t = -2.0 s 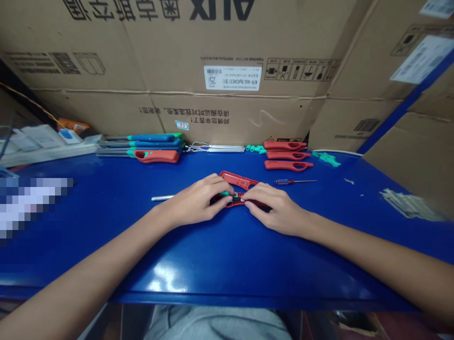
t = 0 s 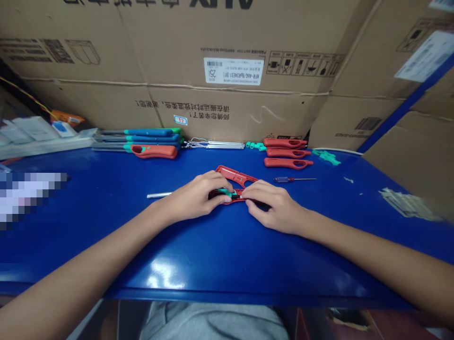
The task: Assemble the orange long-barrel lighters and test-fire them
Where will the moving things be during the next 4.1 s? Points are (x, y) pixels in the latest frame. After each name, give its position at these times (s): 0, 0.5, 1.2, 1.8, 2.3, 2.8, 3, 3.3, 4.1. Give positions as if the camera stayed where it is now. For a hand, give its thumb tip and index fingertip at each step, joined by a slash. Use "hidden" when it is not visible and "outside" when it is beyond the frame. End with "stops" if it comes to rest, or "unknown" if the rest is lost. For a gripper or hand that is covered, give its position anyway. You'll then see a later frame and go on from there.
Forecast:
open orange lighter body with green trigger and metal barrel: (234, 195) (236, 196) (236, 203) (239, 205) (239, 203) stops
left hand: (232, 199)/(233, 197) (235, 201)/(233, 203) (227, 213)/(227, 201) (207, 208)/(207, 202) (207, 201)/(207, 202) (209, 200)/(209, 200) (209, 201)/(214, 200) (211, 198)/(213, 199) (215, 196)/(215, 196)
right hand: (249, 201)/(239, 203) (246, 204)/(244, 210) (247, 207)/(244, 211) (245, 214)/(238, 202) (245, 212)/(238, 205) (245, 212)/(238, 205) (245, 212)/(238, 206) (245, 212)/(238, 206) (246, 210)/(238, 200)

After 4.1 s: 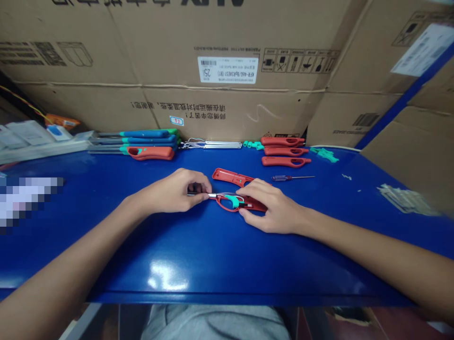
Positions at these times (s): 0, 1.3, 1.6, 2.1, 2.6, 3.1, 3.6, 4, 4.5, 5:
left hand: (211, 197)/(211, 197) (212, 204)/(215, 201) (213, 203)/(214, 200) (209, 207)/(215, 204) (219, 209)/(221, 202) (220, 209)/(223, 204) (220, 197)/(225, 201) (225, 213)/(223, 203) stops

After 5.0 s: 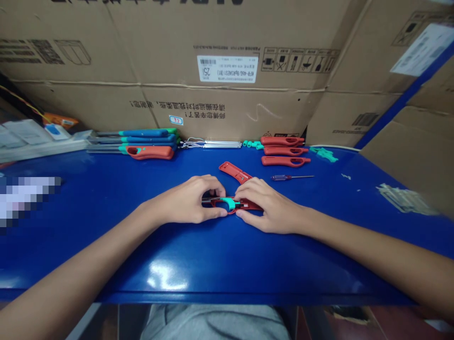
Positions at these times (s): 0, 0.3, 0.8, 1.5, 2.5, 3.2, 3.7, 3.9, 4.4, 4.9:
left hand: (226, 212)/(224, 201) (226, 212)/(224, 200) (217, 198)/(218, 201) (217, 200)/(220, 201) (225, 209)/(223, 202) (227, 202)/(229, 203) (220, 202)/(226, 205) (219, 203)/(227, 205) (221, 202)/(228, 206) (221, 204)/(229, 209)
right hand: (239, 214)/(235, 205) (239, 214)/(235, 205) (239, 214)/(238, 203) (240, 210)/(237, 206) (243, 202)/(242, 203) (246, 198)/(243, 203) (246, 198)/(244, 202) (246, 198)/(246, 204) (244, 201)/(243, 206) (246, 206)/(245, 210)

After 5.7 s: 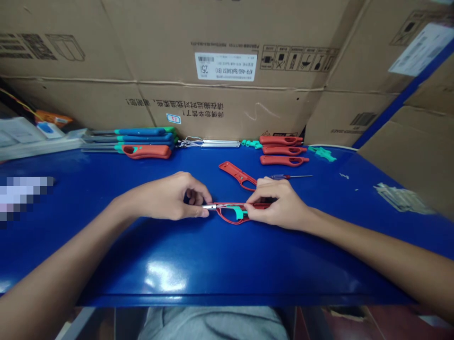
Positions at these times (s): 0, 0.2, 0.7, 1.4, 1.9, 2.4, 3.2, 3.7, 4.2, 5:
open orange lighter body with green trigger and metal barrel: (239, 211) (240, 211) (241, 210) (241, 209) (240, 210) (238, 208) (235, 214) (230, 208) (231, 208) (229, 217)
left hand: (212, 215)/(212, 212) (212, 213)/(212, 213) (214, 213)/(214, 213) (217, 212)/(223, 212) (219, 209)/(217, 218) (214, 205)/(214, 213) (198, 208)/(204, 212) (208, 200)/(210, 199) (208, 198)/(210, 200) (220, 214)/(225, 216)
right hand: (246, 204)/(248, 212) (247, 204)/(248, 211) (249, 202)/(250, 211) (248, 203)/(250, 209) (249, 203)/(251, 211) (248, 206)/(243, 207) (280, 153)/(274, 162) (375, 189)/(384, 186) unknown

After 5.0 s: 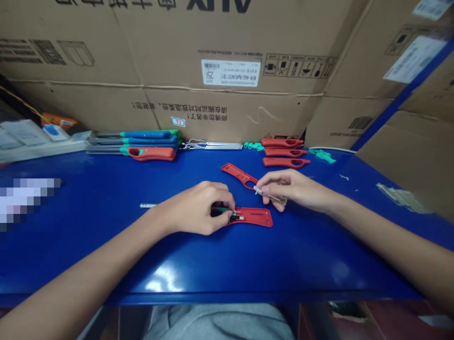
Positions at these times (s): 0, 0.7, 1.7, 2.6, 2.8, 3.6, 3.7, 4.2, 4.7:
clear gas tank with valve: (270, 195) (259, 215) (252, 215) stops
right hand: (258, 190)/(257, 191) (253, 218)/(244, 218) (250, 218)/(247, 218) (248, 221)/(245, 217) stops

